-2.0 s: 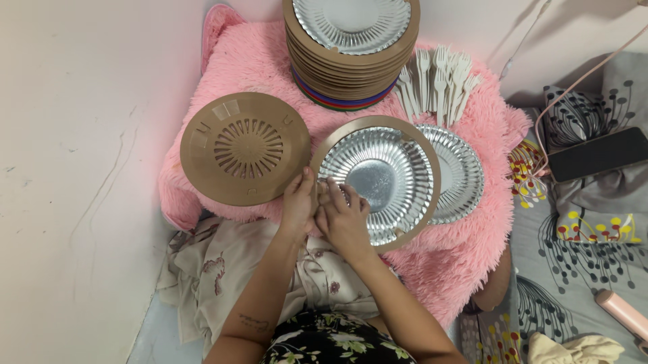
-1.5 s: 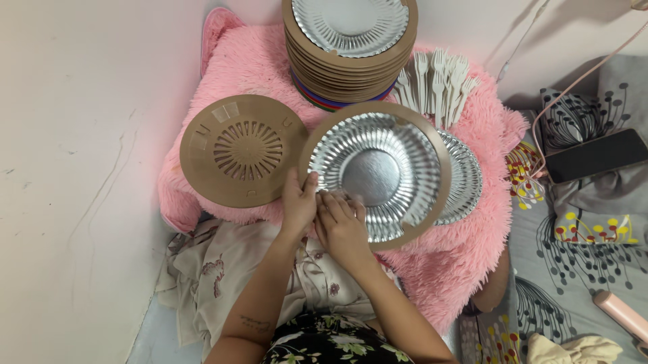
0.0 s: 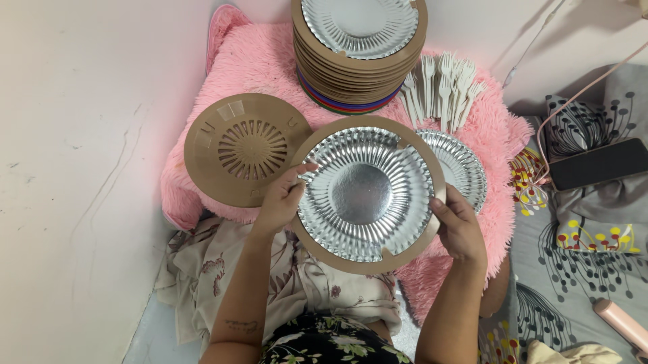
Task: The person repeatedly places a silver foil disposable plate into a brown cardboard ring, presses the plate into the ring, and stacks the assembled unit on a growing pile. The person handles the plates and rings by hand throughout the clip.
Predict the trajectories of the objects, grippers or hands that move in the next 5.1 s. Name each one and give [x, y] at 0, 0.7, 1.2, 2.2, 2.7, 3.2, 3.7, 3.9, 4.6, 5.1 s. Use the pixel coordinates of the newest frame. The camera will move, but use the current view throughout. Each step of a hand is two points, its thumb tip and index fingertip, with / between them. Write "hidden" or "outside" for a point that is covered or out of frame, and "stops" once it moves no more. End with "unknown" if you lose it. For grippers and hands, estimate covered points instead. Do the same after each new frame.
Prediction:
brown plate holder: [366, 194] [368, 9] [362, 13] stops
silver foil plate: [363, 193] [368, 6] [361, 11] stops
brown plate holder: [250, 150] [250, 150] [250, 149] [308, 170] [336, 192] [349, 182] [349, 182] [349, 181] [348, 181] [378, 145]
silver foil plate: [449, 175] [449, 175] [449, 175] [397, 180] [355, 191] [353, 186] [352, 187] [351, 186] [352, 184] [380, 147]
left hand: [305, 186]/[316, 168] [251, 179]/[251, 162] [215, 171]/[184, 159] [258, 170]/[269, 155] [275, 191]/[287, 170] [275, 174]/[288, 157] [292, 176]/[290, 175] [292, 174]/[290, 173] [285, 163]/[286, 154] [322, 184]/[330, 178]
right hand: [435, 202]/[429, 184] [410, 49]/[415, 46] [435, 141]/[458, 124] [456, 190]/[462, 179] [408, 193]/[408, 183] [400, 194]/[410, 186] [407, 196]/[431, 174] [407, 196]/[431, 175] [407, 196]/[414, 192] [393, 200]/[405, 190]

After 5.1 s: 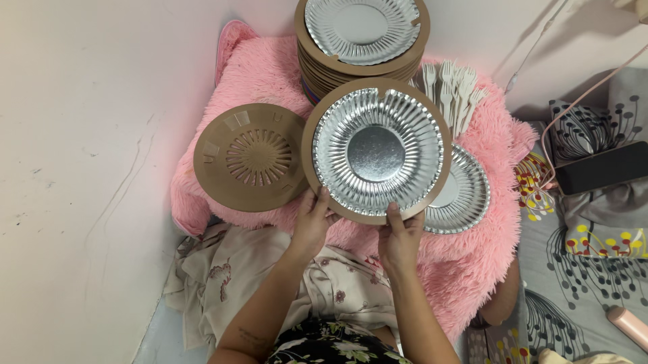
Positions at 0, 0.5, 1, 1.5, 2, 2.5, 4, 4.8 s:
brown plate holder: [377, 151] [379, 148] [380, 147] [368, 156] [389, 178] [383, 172] [372, 226] [366, 230]
silver foil plate: [377, 153] [377, 151] [379, 150] [370, 158] [392, 180] [391, 176] [371, 230] [363, 234]
left hand: [323, 190]/[331, 184] [326, 191]/[336, 193] [317, 190]/[325, 183] [311, 189]/[318, 184] [338, 204]/[341, 194] [332, 202]/[341, 200] [335, 205]/[332, 188] [321, 198]/[318, 181]
right hand: [393, 204]/[405, 194] [388, 208]/[398, 202] [389, 210]/[402, 202] [395, 210]/[415, 198] [341, 218]/[341, 192] [358, 212]/[347, 189] [368, 186]/[372, 160] [404, 189]/[404, 167]

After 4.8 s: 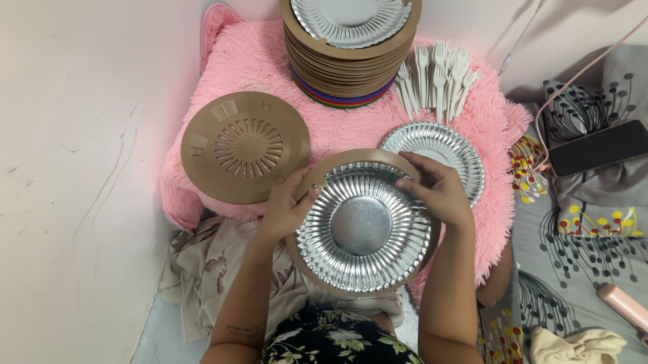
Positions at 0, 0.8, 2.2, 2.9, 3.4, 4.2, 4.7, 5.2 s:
brown plate holder: [363, 221] [362, 220] [354, 230] [366, 240] [359, 201] [362, 179] stops
silver foil plate: [361, 225] [362, 224] [357, 235] [364, 243] [358, 204] [362, 182] stops
left hand: [318, 189]/[315, 172] [323, 195]/[324, 179] [332, 195]/[334, 186] [338, 193]/[337, 183] [302, 183]/[305, 165] [312, 181]/[306, 177] [315, 182]/[308, 177] [323, 187]/[304, 170]
right hand: [402, 180]/[402, 157] [402, 183]/[405, 162] [376, 181]/[392, 174] [357, 185]/[372, 171] [407, 164]/[417, 172] [390, 182]/[428, 173] [372, 194]/[443, 155] [389, 183]/[437, 156]

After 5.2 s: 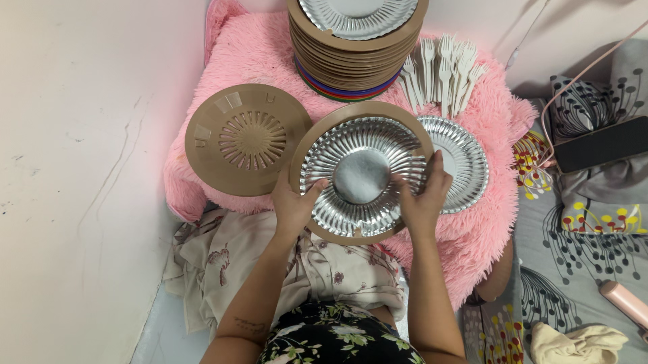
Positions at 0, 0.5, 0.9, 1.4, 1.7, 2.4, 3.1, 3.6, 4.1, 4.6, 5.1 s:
brown plate holder: [362, 173] [382, 183] [385, 177] [383, 185] [381, 187] [384, 182] [363, 216] [358, 198] [355, 215] [335, 110] outside
silver foil plate: [362, 176] [382, 187] [387, 177] [385, 184] [384, 186] [387, 182] [365, 217] [357, 200] [352, 217] [337, 108] outside
left hand: [325, 181]/[306, 164] [325, 164]/[326, 162] [328, 166]/[332, 159] [325, 171]/[332, 172] [324, 172]/[334, 172] [325, 175]/[329, 183] [328, 185]/[324, 173] [308, 173]/[296, 156] [338, 160]/[320, 154] [220, 145]/[213, 134] [221, 160]/[188, 152]
right hand: [392, 178]/[441, 151] [418, 177]/[459, 150] [342, 196]/[354, 165] [335, 198]/[339, 165] [339, 196]/[337, 166] [337, 190]/[340, 168] [375, 161]/[392, 141] [411, 195]/[412, 174] [409, 204]/[405, 183] [414, 134]/[417, 117] [392, 30]/[404, 35]

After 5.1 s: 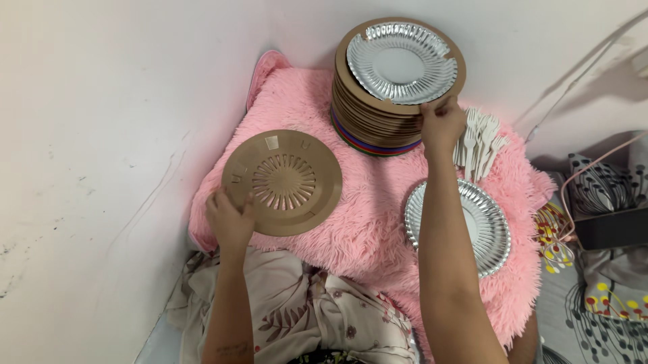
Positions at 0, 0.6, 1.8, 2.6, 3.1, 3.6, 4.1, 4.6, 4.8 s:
brown plate holder: [282, 182] [280, 179] [380, 216] [385, 224] [384, 226] [383, 229] [387, 258] [409, 219] [406, 217]
silver foil plate: [458, 226] [455, 225] [428, 224] [397, 233] [393, 235] [393, 236] [406, 269] [420, 229] [418, 227]
left hand: [251, 196]/[222, 186] [235, 183]/[221, 186] [321, 193]/[329, 190] [337, 211]/[329, 195] [335, 213]/[327, 192] [334, 213]/[328, 197] [347, 225]/[346, 205] [344, 228]/[344, 213] [345, 221]/[349, 211]
right hand: [423, 101]/[433, 106] [487, 220]/[511, 219] [470, 232]/[473, 228] [444, 234]/[470, 221] [434, 237]/[449, 229] [436, 240]/[446, 234] [428, 221]/[439, 210] [466, 216]/[470, 224] [463, 219]/[464, 230]

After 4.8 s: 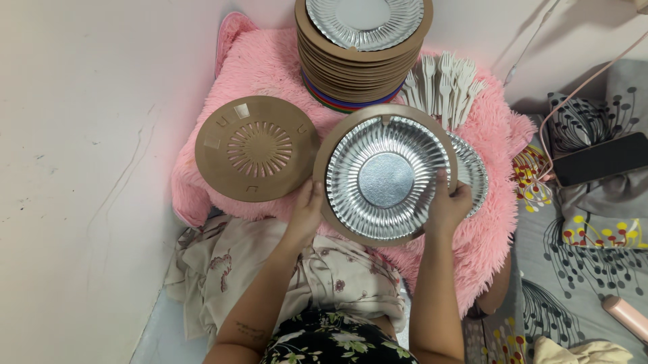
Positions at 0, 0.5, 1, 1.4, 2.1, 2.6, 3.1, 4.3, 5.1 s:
brown plate holder: [385, 175] [369, 179] [378, 177] [376, 174] [379, 175] [379, 172] [359, 152] [345, 156] [341, 161]
silver foil plate: [386, 179] [368, 181] [376, 177] [377, 175] [377, 175] [377, 172] [356, 151] [341, 157] [339, 163]
left hand: [321, 184]/[326, 175] [328, 193]/[322, 185] [328, 195]/[331, 191] [325, 192]/[327, 191] [327, 190]/[335, 193] [342, 198]/[340, 189] [328, 194]/[312, 181] [352, 214]/[371, 186] [370, 209]/[384, 185]
right hand: [441, 171]/[443, 182] [412, 185]/[447, 174] [338, 216]/[335, 195] [346, 212]/[338, 194] [356, 213]/[357, 190] [355, 218]/[353, 203] [397, 196]/[411, 184] [388, 200]/[391, 181] [391, 192]/[382, 190]

